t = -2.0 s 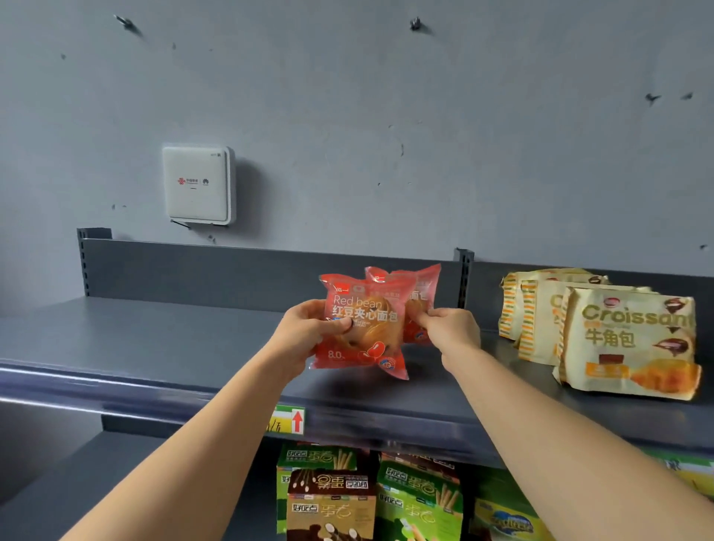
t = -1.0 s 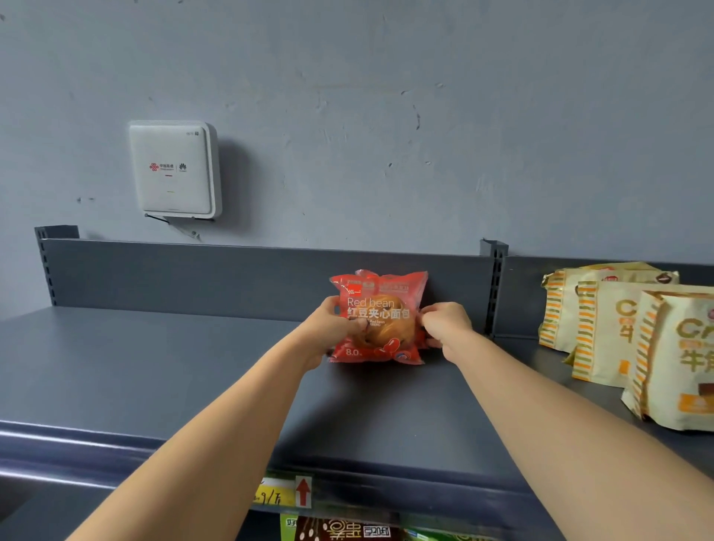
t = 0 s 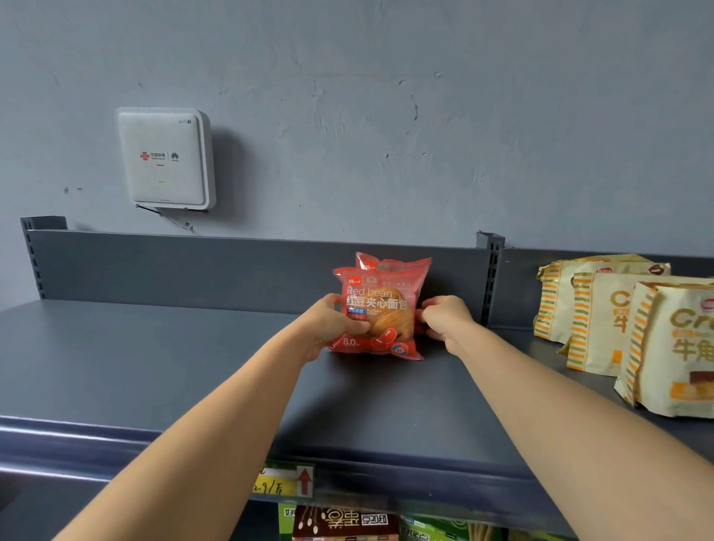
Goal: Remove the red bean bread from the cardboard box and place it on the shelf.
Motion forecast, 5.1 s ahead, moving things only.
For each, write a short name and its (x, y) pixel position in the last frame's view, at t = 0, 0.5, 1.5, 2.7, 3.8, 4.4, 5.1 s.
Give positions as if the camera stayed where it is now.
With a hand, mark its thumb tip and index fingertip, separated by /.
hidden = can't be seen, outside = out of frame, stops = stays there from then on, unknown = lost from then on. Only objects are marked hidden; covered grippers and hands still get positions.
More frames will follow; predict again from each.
left hand: (372, 328)/(353, 304) (365, 353)/(352, 335) outside unknown
right hand: (419, 316)/(416, 306) (442, 344)/(435, 335) unknown

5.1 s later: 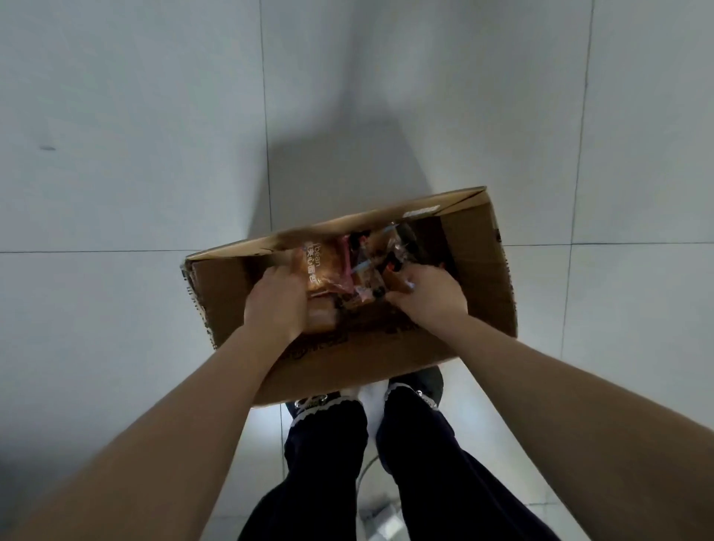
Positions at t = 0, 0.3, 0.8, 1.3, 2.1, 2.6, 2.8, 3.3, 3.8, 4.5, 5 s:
red bean bread packet: (324, 265) (327, 265) (345, 290) (317, 328) hidden hidden hidden hidden hidden hidden hidden
clear layered toast packet: hidden hidden (383, 294) (381, 321) hidden hidden hidden hidden hidden hidden hidden
left hand: (307, 289)/(304, 267) (330, 272)/(301, 244) (358, 289)/(326, 279) (332, 330)/(321, 302) unknown
right hand: (386, 291)/(395, 281) (342, 284)/(355, 279) (380, 287)/(379, 261) (390, 293)/(391, 284) unknown

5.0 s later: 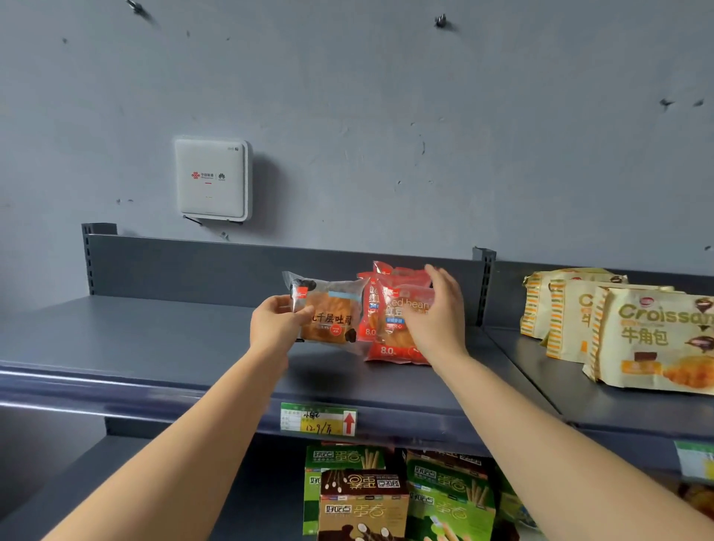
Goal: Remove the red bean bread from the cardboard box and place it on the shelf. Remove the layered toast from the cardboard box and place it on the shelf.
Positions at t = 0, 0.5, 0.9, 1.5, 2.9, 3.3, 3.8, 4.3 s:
clear layered toast packet: (327, 312) (306, 294) (308, 295) (312, 292) (292, 327) (292, 327) hidden hidden
left hand: (312, 304)/(300, 298) (299, 288)/(289, 288) (289, 301)/(300, 284) (309, 307)/(304, 289) outside outside unknown
right hand: (405, 303)/(424, 265) (331, 300)/(327, 286) (329, 303)/(330, 286) (331, 309)/(340, 287) outside unknown

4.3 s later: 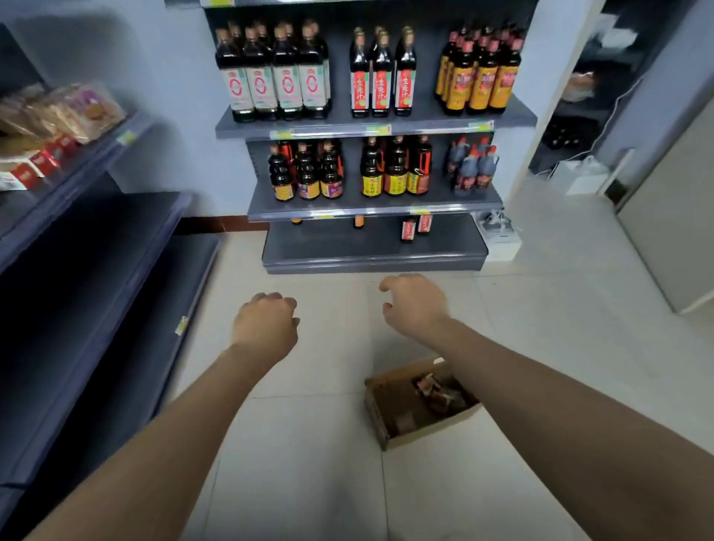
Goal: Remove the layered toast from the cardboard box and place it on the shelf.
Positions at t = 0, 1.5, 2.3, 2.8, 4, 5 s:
clear layered toast packet: hidden hidden (426, 385) (418, 399) (315, 290) outside
clear layered toast packet: hidden (453, 374) (444, 395) (441, 388) (347, 261) outside
left hand: (294, 311)/(289, 303) (424, 382)/(423, 386) (432, 383)/(425, 389) (422, 394)/(420, 402) (311, 288)/(302, 302) outside
right hand: (394, 299)/(384, 288) (461, 379)/(463, 378) (447, 394)/(455, 390) (449, 371)/(449, 373) (355, 257)/(358, 249) outside

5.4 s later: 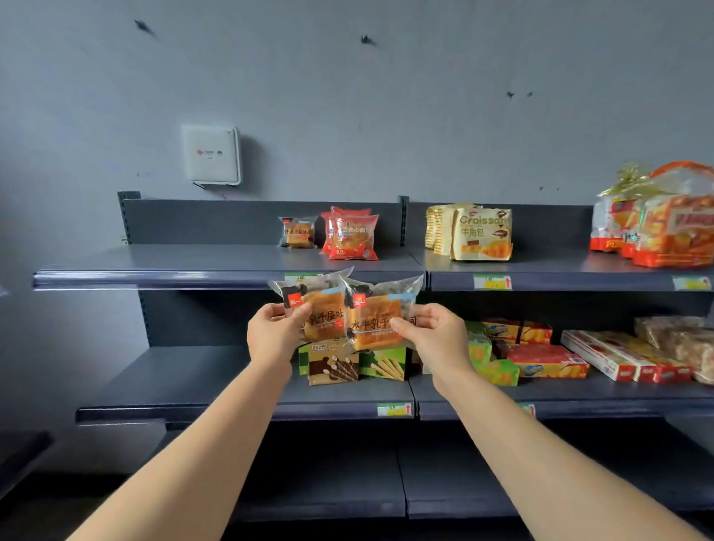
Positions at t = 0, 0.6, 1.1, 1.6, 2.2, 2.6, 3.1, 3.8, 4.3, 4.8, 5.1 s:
clear layered toast packet: (317, 308) (243, 249) (228, 224) (256, 228) (275, 239) (282, 241) (288, 243) stops
clear layered toast packet: (382, 315) (307, 258) (298, 241) (301, 238) (307, 237) (309, 236) (306, 231) stops
left hand: (311, 302)/(299, 308) (234, 240)/(223, 248) (219, 218)/(213, 224) (247, 218)/(240, 226) (267, 231)/(260, 233) (270, 242)/(267, 236) (276, 239)/(270, 236) (273, 242)/(263, 234) (275, 245)/(275, 239) (311, 305)/(313, 299) (338, 334)/(342, 327)
right hand: (390, 320)/(403, 313) (313, 255)/(324, 253) (300, 237)/(311, 235) (303, 232)/(312, 233) (308, 235)/(315, 236) (310, 236)/(314, 235) (314, 234)/(313, 235) (311, 232)/(315, 229) (318, 242)/(322, 238) (379, 301)/(383, 294) (416, 337)/(419, 329)

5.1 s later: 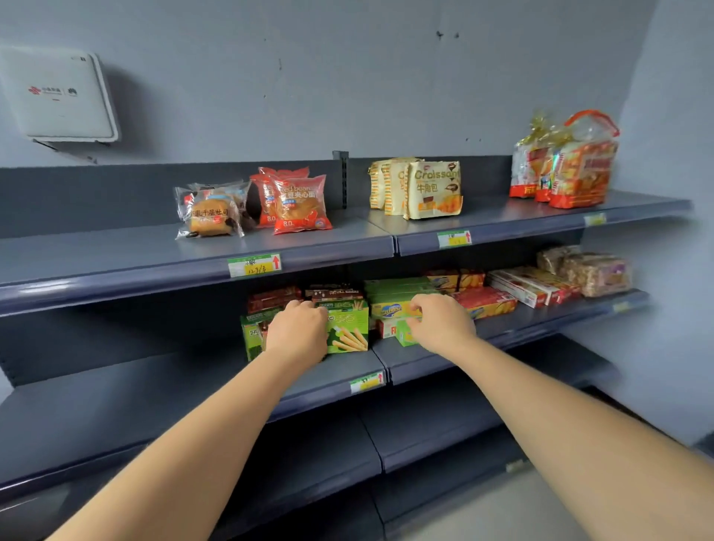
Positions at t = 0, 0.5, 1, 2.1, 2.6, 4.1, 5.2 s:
left hand: (320, 326)/(320, 316) (418, 372)/(418, 365) (647, 503)/(638, 494) outside outside outside outside
right hand: (411, 312)/(408, 301) (528, 392)/(531, 378) outside outside outside outside outside

